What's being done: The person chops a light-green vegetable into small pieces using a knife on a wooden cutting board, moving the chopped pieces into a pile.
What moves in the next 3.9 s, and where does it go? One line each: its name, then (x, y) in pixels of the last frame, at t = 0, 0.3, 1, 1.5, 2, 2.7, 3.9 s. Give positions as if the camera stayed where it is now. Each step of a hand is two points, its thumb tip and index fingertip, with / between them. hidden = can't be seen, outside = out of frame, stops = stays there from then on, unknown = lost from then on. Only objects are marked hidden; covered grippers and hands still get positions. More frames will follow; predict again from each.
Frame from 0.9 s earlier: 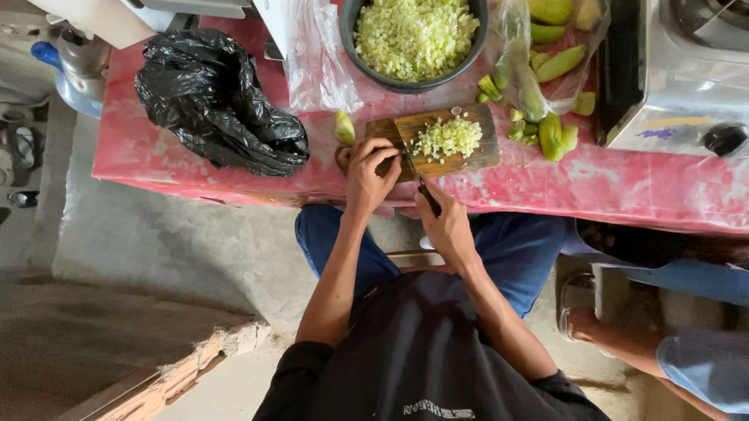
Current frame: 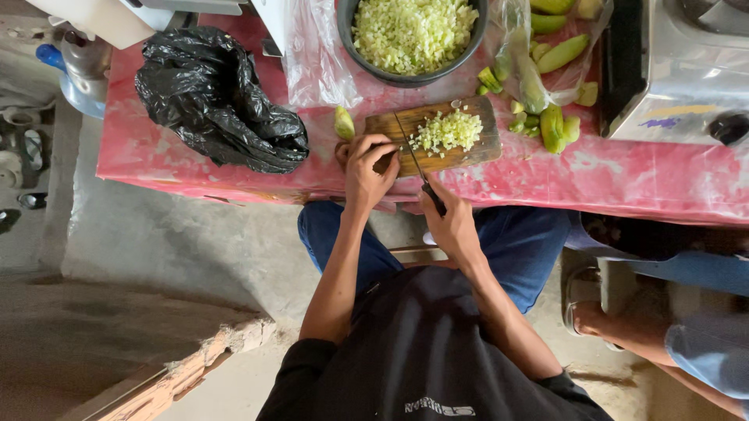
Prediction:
black-handled knife: (421, 174) (416, 176) (416, 178) (416, 172) (417, 182) (423, 176) (472, 181)
wooden cutting board: (433, 137) (433, 137) (433, 137) (433, 137) (433, 137) (433, 137) (442, 153)
left hand: (397, 154)/(395, 147) (397, 153)/(394, 149) (394, 153)/(390, 148) (395, 153)/(392, 149) (394, 154)/(390, 148) (392, 156)/(386, 138) (414, 191)/(396, 130)
right hand: (421, 195)/(428, 172) (418, 201)/(423, 180) (417, 200)/(424, 180) (417, 195)/(422, 172) (418, 204)/(424, 183) (424, 199)/(429, 173) (469, 205)/(473, 184)

